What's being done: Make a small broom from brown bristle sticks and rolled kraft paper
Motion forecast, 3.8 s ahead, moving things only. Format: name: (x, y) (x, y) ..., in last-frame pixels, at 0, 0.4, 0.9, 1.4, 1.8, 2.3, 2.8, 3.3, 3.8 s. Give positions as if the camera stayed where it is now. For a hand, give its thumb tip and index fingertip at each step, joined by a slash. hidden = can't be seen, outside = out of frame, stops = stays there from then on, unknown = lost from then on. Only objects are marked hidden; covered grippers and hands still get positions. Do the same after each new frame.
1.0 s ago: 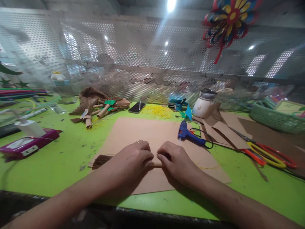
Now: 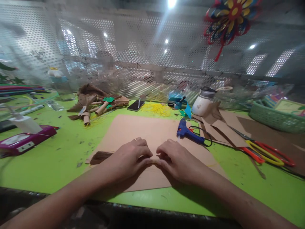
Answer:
kraft-paper-wrapped bristle broom: (145, 160) (145, 159) (146, 158) (146, 157) (147, 154) (147, 152) (147, 150) (147, 146) (147, 145)
left hand: (157, 159)/(152, 165) (156, 158)/(153, 162) (156, 158)/(150, 164) (155, 157)/(150, 162) (153, 156)/(151, 161) (151, 154)/(150, 153) (150, 150)/(148, 155) (148, 146)/(148, 147) (147, 144)/(144, 149)
right hand: (155, 161)/(160, 162) (156, 159)/(159, 162) (157, 159)/(161, 163) (155, 157)/(162, 164) (159, 157)/(159, 161) (159, 155)/(159, 157) (161, 153)/(159, 153) (160, 149)/(158, 151) (162, 148)/(161, 148)

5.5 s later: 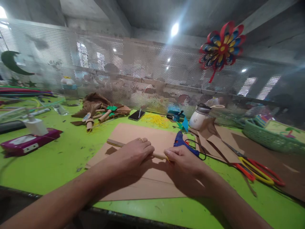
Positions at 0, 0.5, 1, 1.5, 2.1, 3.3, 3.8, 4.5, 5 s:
kraft-paper-wrapped bristle broom: (150, 153) (149, 156) (159, 126) (160, 125) (157, 130) (160, 130) (161, 130) (160, 130) (162, 129)
left hand: (153, 159)/(150, 163) (154, 159)/(148, 162) (160, 136)/(162, 139) (168, 136)/(169, 137) (165, 133)/(162, 137) (164, 135)/(164, 138) (164, 135)/(166, 137) (163, 135)/(164, 138) (165, 134)/(167, 135)
right hand: (165, 153)/(172, 166) (160, 160)/(161, 168) (168, 140)/(165, 149) (172, 140)/(166, 151) (159, 148)/(153, 154) (163, 146)/(154, 150) (162, 147)/(151, 150) (161, 148)/(154, 161) (163, 148)/(156, 160)

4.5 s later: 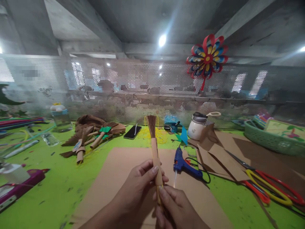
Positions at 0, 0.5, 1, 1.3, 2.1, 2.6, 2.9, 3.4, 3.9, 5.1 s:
kraft-paper-wrapped bristle broom: (156, 159) (159, 159) (160, 159) (159, 159) (160, 160) (158, 159) (152, 153) (147, 152) (151, 157) (153, 157)
blue hot glue gun: (183, 164) (183, 164) (183, 164) (183, 164) (183, 164) (183, 164) (182, 161) (183, 161) (191, 161) (192, 167)
left hand: (160, 167)/(162, 169) (162, 168)/(165, 166) (162, 168)/(167, 166) (161, 168)/(165, 163) (163, 172)/(165, 169) (162, 170)/(163, 164) (157, 165)/(157, 160) (150, 163)/(153, 155) (155, 163)/(158, 158) (155, 166)/(159, 158)
right hand: (160, 186)/(153, 201) (161, 187)/(155, 201) (165, 187)/(156, 205) (164, 186)/(156, 201) (160, 189)/(156, 206) (159, 189)/(157, 206) (178, 166)/(177, 167) (189, 169)/(184, 162) (190, 168)/(182, 175) (194, 176)/(194, 191)

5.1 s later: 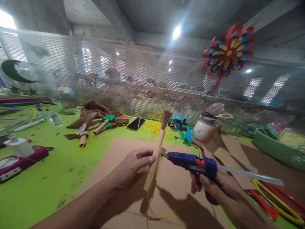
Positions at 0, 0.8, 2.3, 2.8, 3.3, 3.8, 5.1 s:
blue hot glue gun: (195, 166) (195, 167) (194, 167) (190, 178) (192, 177) (194, 179) (196, 170)
right hand: (201, 177)/(197, 192) (199, 178)/(198, 194) (196, 177)/(195, 190) (195, 189)/(190, 197) (196, 190)/(191, 192) (197, 193)/(193, 197) (198, 178)/(196, 189)

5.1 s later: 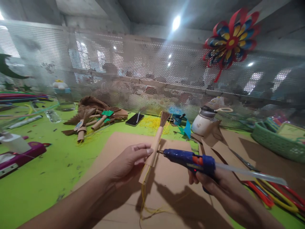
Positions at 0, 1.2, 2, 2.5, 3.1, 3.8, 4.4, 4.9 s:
blue hot glue gun: (193, 163) (194, 160) (192, 166) (196, 166) (192, 168) (191, 172) (194, 173) (190, 175)
right hand: (196, 171)/(194, 182) (196, 169)/(193, 177) (195, 176)/(190, 182) (197, 176)/(190, 182) (194, 180)/(187, 180) (195, 182)/(190, 191) (197, 184)/(191, 188) (195, 186)/(191, 191)

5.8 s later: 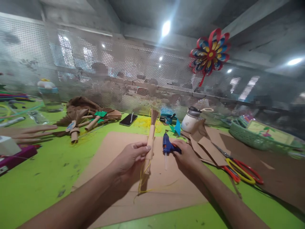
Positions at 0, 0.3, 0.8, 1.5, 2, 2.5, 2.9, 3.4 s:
left hand: (155, 149)/(153, 146) (154, 150)/(155, 145) (154, 150)/(155, 147) (155, 150)/(155, 147) (156, 150)/(157, 147) (157, 152)/(158, 151) (156, 151)/(155, 151) (153, 146)/(156, 147)
right hand: (175, 151)/(170, 145) (160, 158)/(158, 161) (149, 158)/(149, 165) (153, 164)/(154, 172) (151, 162)/(153, 171) (153, 161)/(154, 169) (151, 160)/(153, 172) (150, 162)/(144, 166)

